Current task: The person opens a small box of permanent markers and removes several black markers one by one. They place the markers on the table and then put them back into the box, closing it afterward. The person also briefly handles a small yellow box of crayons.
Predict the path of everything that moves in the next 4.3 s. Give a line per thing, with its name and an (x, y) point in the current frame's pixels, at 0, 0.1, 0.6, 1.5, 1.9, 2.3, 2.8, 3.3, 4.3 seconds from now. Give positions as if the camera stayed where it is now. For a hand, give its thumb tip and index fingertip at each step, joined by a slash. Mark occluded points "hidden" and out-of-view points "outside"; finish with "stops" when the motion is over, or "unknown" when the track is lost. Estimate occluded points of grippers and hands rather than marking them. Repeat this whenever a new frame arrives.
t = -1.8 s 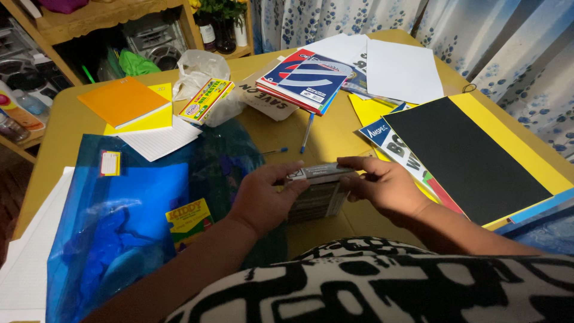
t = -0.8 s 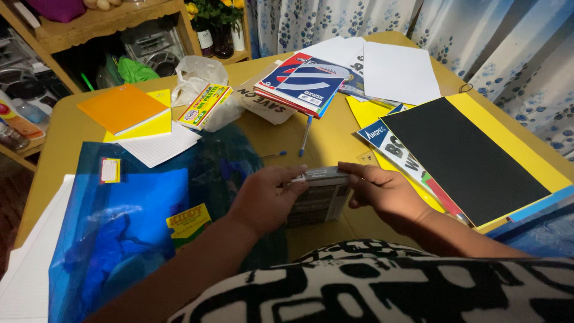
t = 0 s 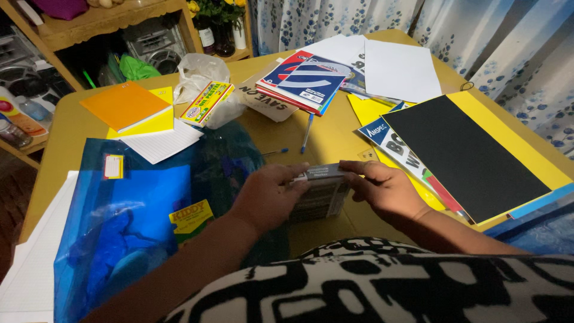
gray permanent marker box: (320, 190) (320, 191) (326, 189) (314, 195) (311, 198) (322, 192) (326, 196) (323, 191) (321, 192)
left hand: (307, 186)/(307, 166) (305, 188)/(307, 169) (311, 199)/(330, 173) (304, 201)/(314, 178) (307, 191)/(317, 176) (308, 187)/(318, 173) (305, 195)/(318, 172) (310, 187)/(320, 175) (303, 194)/(319, 175)
right hand: (350, 179)/(341, 168) (348, 180)/(341, 169) (343, 193)/(344, 166) (329, 201)/(326, 169) (332, 194)/(328, 170) (340, 192)/(331, 170) (345, 194)/(335, 169) (340, 194)/(333, 169) (336, 197)/(333, 166)

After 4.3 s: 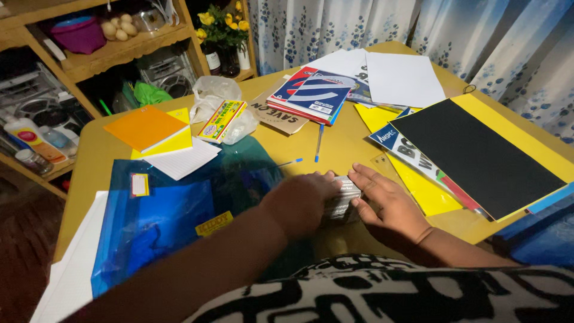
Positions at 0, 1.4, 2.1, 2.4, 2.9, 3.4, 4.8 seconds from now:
gray permanent marker box: (341, 199) (343, 200) (341, 203) (342, 206) (340, 203) (345, 195) (288, 208)
left hand: (324, 202)/(338, 183) (331, 213)/(339, 190) (331, 213)/(341, 188) (329, 213)/(344, 183) (329, 214)/(346, 190) (334, 167)/(329, 157) (278, 202)/(277, 198)
right hand: (356, 204)/(351, 174) (359, 216)/(350, 177) (355, 212)/(344, 164) (355, 217)/(341, 169) (360, 216)/(347, 175) (374, 205)/(361, 200) (322, 221)/(312, 227)

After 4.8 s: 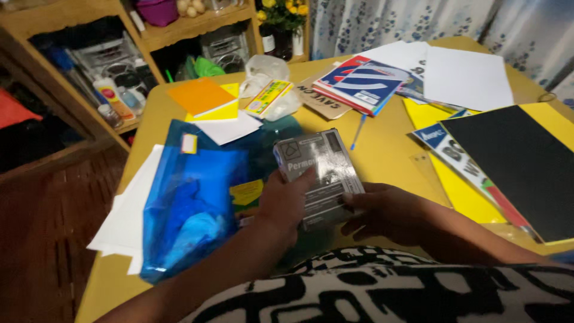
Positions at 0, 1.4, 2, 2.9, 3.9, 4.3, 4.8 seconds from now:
gray permanent marker box: (320, 178) (157, 203) (162, 189) (175, 189) (300, 163) (309, 138) (314, 135)
yellow Kiddy crayon box: (248, 199) (249, 192) (223, 169) (188, 169) (313, 155) (318, 132) (323, 132)
left hand: (312, 169)/(311, 166) (145, 196)/(154, 190) (148, 184)/(152, 181) (154, 175)/(176, 162) (247, 140)/(248, 147) (256, 112)/(256, 123) (246, 99)/(251, 107)
right hand: (350, 196)/(339, 200) (237, 212)/(257, 187) (207, 199)/(226, 167) (196, 160)/(214, 159) (311, 152)/(302, 154) (321, 127)/(316, 134) (326, 126)/(319, 135)

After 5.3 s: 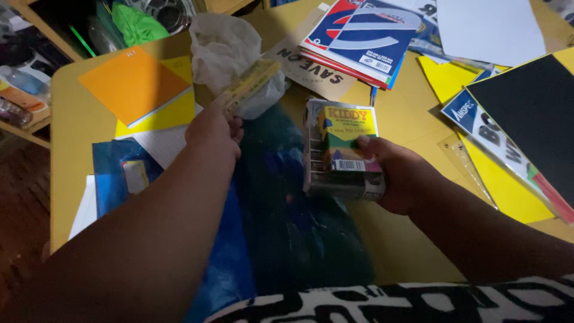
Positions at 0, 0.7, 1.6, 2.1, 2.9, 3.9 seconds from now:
gray permanent marker box: (343, 152) (382, 175) (341, 219) (336, 222) (345, 225) (339, 241)
yellow Kiddy crayon box: (352, 139) (394, 161) (340, 203) (340, 212) (355, 202) (331, 219)
yellow oil pastel box: (251, 85) (227, 118) (260, 213) (250, 233) (308, 234) (332, 268)
left hand: (222, 96)/(227, 110) (202, 125)/(209, 134) (219, 164)/(235, 160) (210, 189)/(224, 186) (271, 183)/(287, 182) (330, 220)/(332, 215)
right hand: (360, 137)/(348, 145) (408, 162)/(378, 157) (350, 207)/(330, 199) (350, 215)/(344, 218) (344, 230)/(369, 188) (352, 214)/(347, 218)

